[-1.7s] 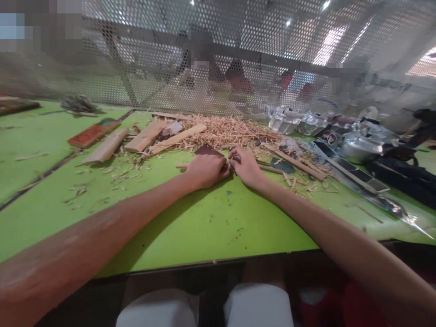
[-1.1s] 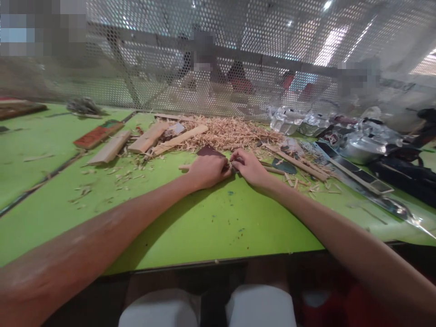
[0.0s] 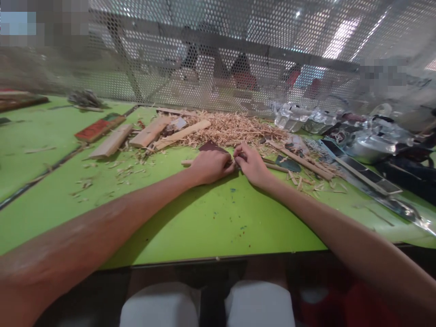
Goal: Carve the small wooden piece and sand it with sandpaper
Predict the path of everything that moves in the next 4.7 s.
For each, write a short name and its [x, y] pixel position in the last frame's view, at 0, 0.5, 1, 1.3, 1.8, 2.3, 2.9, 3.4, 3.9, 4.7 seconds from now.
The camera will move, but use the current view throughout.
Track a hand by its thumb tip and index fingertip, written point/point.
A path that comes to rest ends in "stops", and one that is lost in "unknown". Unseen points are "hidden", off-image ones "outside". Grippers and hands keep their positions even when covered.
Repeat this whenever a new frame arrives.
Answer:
small dark sandpaper scrap: [237, 161] [235, 161] [236, 159] [235, 157] [241, 155] [245, 152] [246, 150] stops
left hand: [231, 164]/[222, 169] [232, 165]/[223, 170] [231, 164]/[223, 169] [231, 164]/[223, 169] [232, 165]/[223, 170] [231, 168]/[228, 161] [232, 164]/[238, 159] [231, 165]/[237, 159] stops
right hand: [234, 157]/[232, 156] [233, 157]/[231, 157] [235, 158]/[231, 157] [234, 157]/[230, 157] [239, 150]/[237, 151] [243, 146]/[239, 149] [241, 149]/[239, 147] [239, 153]/[240, 145] [238, 155]/[239, 143] [237, 156]/[238, 145]

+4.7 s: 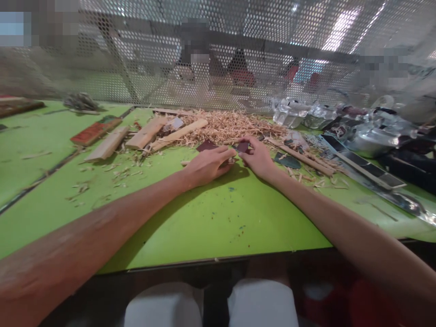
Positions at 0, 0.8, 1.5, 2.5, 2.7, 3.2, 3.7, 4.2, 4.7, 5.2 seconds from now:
small dark sandpaper scrap: [243, 146] [242, 148] [241, 153] [236, 157] [238, 161] [239, 159] stops
left hand: [230, 164]/[233, 160] [230, 164]/[234, 159] [233, 159]/[228, 163] stops
right hand: [236, 155]/[236, 144] [240, 158]/[235, 145] [232, 151]/[234, 149] [235, 161]/[234, 161] [233, 160]/[233, 161] [230, 159]/[233, 157] [229, 161]/[233, 161] [234, 159]/[232, 160] [235, 154]/[236, 148] [231, 160]/[236, 158]

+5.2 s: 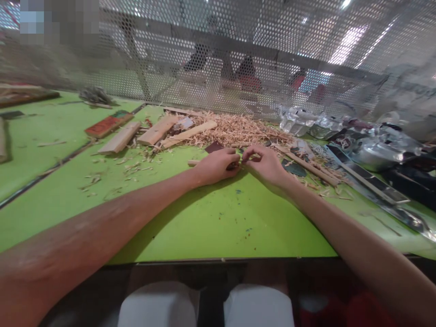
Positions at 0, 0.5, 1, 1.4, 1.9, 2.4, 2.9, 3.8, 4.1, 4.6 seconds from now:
right hand: [239, 163]/[243, 162] [242, 171]/[245, 176] [244, 167]/[246, 173] stops

